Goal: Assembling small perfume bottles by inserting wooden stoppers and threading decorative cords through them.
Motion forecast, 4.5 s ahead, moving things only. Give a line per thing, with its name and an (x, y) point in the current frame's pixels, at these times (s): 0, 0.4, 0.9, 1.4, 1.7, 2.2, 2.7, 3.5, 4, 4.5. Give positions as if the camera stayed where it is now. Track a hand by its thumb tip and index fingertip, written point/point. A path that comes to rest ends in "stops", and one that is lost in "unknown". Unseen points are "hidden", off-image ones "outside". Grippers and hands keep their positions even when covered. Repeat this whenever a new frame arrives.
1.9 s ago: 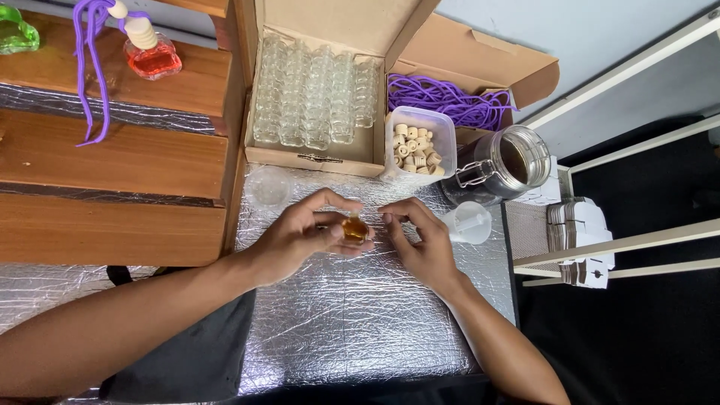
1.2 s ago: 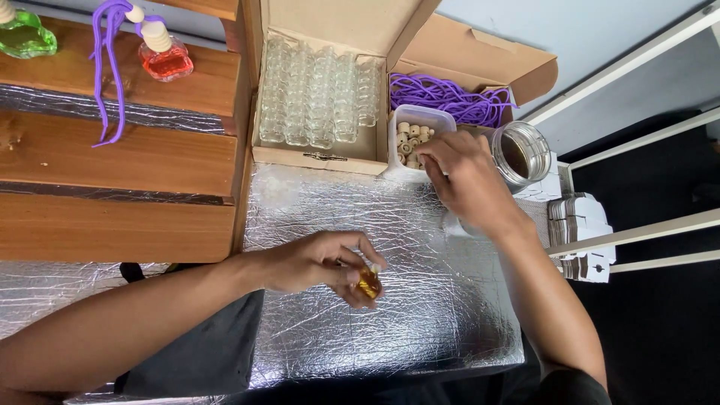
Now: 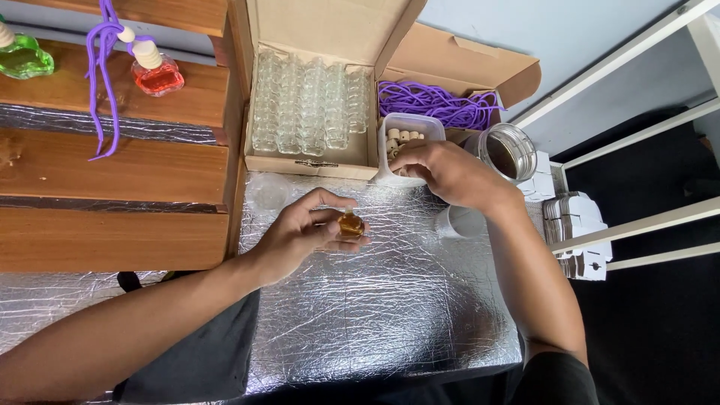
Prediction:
small glass bottle of amber perfume: (350, 226) (355, 244) (358, 255) (359, 285) (362, 280) (355, 234) (347, 215) (360, 292) stops
small wooden bottle cap: hidden hidden (400, 174) (377, 216) (371, 207) (371, 201) (374, 200) (392, 205) stops
left hand: (342, 227)/(356, 208) (346, 244)/(365, 229) (350, 254)/(367, 239) (352, 278)/(371, 269) (357, 275)/(374, 268) (347, 233)/(363, 217) (339, 216)/(352, 195) (358, 283)/(378, 276) (355, 278)/(375, 270) (356, 283)/(376, 277)
right hand: (409, 172)/(388, 175) (406, 172)/(392, 169) (402, 192)/(390, 167) (371, 224)/(365, 205) (367, 219)/(369, 203) (370, 213)/(368, 188) (376, 207)/(371, 187) (387, 213)/(391, 194) (385, 210)/(386, 191) (388, 217)/(390, 193)

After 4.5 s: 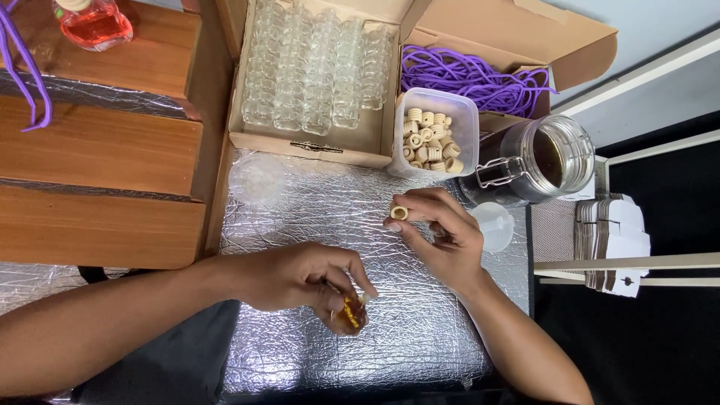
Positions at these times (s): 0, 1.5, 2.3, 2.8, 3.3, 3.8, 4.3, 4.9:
small glass bottle of amber perfume: (351, 315) (357, 272) (358, 264) (356, 266) (350, 312) (351, 311) (354, 289) (353, 300)
left hand: (345, 309)/(371, 299) (346, 267)/(369, 253) (345, 261)/(369, 242) (343, 260)/(367, 241) (342, 307)/(371, 294) (346, 301)/(370, 289) (348, 283)/(372, 268) (350, 292)/(372, 277)
right hand: (394, 225)/(399, 199) (392, 230)/(410, 211) (392, 223)/(398, 212) (397, 217)/(395, 206) (392, 226)/(399, 210) (388, 223)/(400, 203) (386, 225)/(393, 199) (391, 219)/(397, 198)

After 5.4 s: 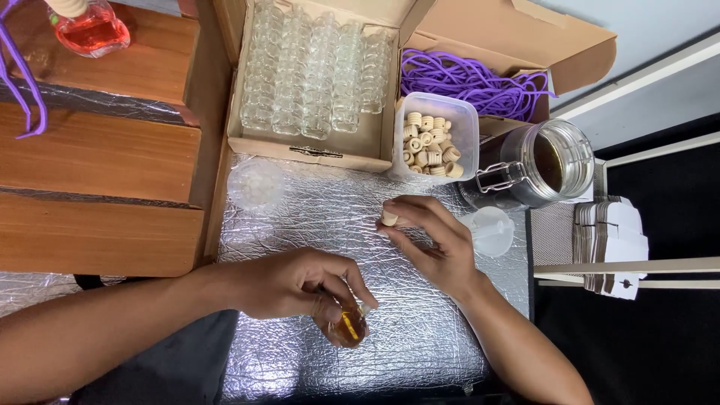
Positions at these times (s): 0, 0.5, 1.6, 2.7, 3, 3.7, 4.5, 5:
small glass bottle of amber perfume: (348, 326) (345, 331) (345, 326) (344, 341) (348, 234) (348, 285) (327, 226) (341, 257)
small wooden bottle cap: (389, 217) (391, 219) (385, 218) (374, 216) stops
left hand: (342, 321)/(372, 308) (341, 323)/(370, 311) (343, 317)/(369, 306) (343, 330)/(371, 319) (334, 236)/(357, 206) (338, 281)/(365, 261) (311, 234)/(329, 199) (329, 259)/(357, 232)
right hand: (383, 236)/(387, 207) (387, 237)/(393, 206) (379, 228)/(385, 208) (375, 221)/(369, 206) (368, 234)/(367, 222) (495, 137)/(495, 142) (441, 93)/(432, 95) (433, 102)/(426, 99)

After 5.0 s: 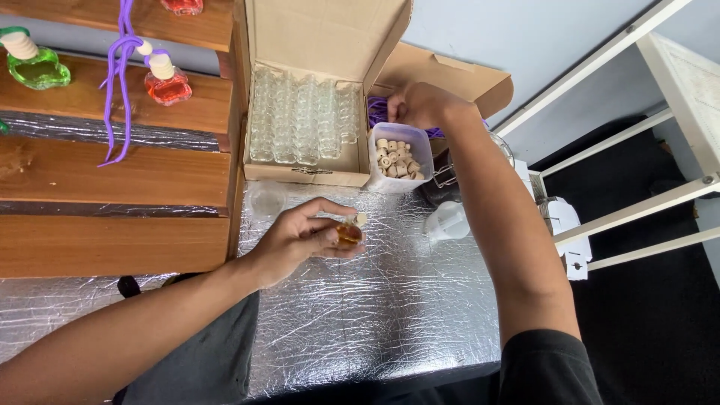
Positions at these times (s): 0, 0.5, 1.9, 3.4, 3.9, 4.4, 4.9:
small glass bottle of amber perfume: (348, 234) (350, 230) (342, 204) (346, 204) (350, 219) (365, 196) (352, 198)
purple cord: hidden (407, 119) (379, 271) stops
left hand: (340, 234)/(357, 215) (342, 232)/(358, 212) (334, 209)/(345, 188) (341, 218)/(343, 182) (342, 225)/(340, 199) (338, 223)/(339, 218) (336, 227)/(339, 214)
right hand: (398, 127)/(393, 126) (402, 119)/(397, 110) (383, 226)/(377, 222) (382, 217)/(377, 216) (364, 226)/(357, 209) (374, 201)/(373, 191) (366, 204)/(361, 194)

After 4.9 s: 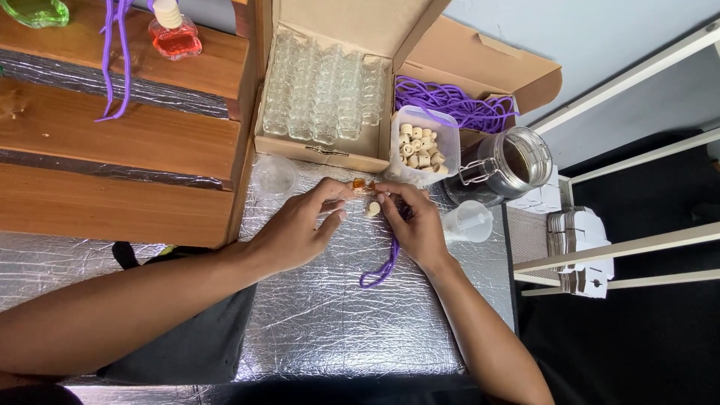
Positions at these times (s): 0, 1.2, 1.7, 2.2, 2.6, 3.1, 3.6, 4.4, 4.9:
small wooden bottle cap: (372, 209) (372, 209) (372, 209) (372, 209) (372, 209) (372, 209) (372, 209) (375, 218) (366, 225)
purple cord: (380, 273) (377, 251) (359, 257) (369, 233) (338, 249) (367, 250) (366, 250) (361, 251) (353, 248)
left hand: (340, 217)/(346, 204) (354, 231)/(367, 233) (348, 209)/(350, 221) (325, 197)/(331, 227) (313, 183)/(322, 204) (349, 217)/(352, 224) (346, 222)/(357, 229) (350, 226)/(355, 223) (347, 234)/(348, 229)
right hand: (376, 196)/(372, 184) (381, 231)/(383, 239) (364, 238)/(360, 242) (411, 210)/(411, 221) (407, 216)/(413, 226) (406, 214)/(415, 223) (376, 217)/(377, 195) (385, 221)/(374, 205) (373, 232)/(366, 213)

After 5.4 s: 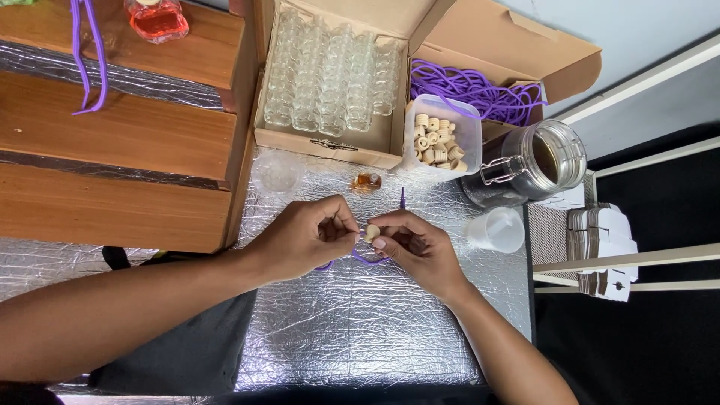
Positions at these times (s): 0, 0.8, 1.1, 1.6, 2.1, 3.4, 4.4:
left hand: (352, 243)/(352, 238) (355, 230)/(362, 225) (351, 232)/(357, 228) (355, 233)/(362, 230) (356, 229)/(363, 227) (359, 232)/(365, 218) (361, 237)/(365, 222)
right hand: (377, 241)/(371, 220) (385, 231)/(374, 216) (383, 232)/(372, 216) (374, 241)/(373, 219) (369, 247)/(371, 229) (373, 229)/(370, 221) (382, 227)/(380, 228)

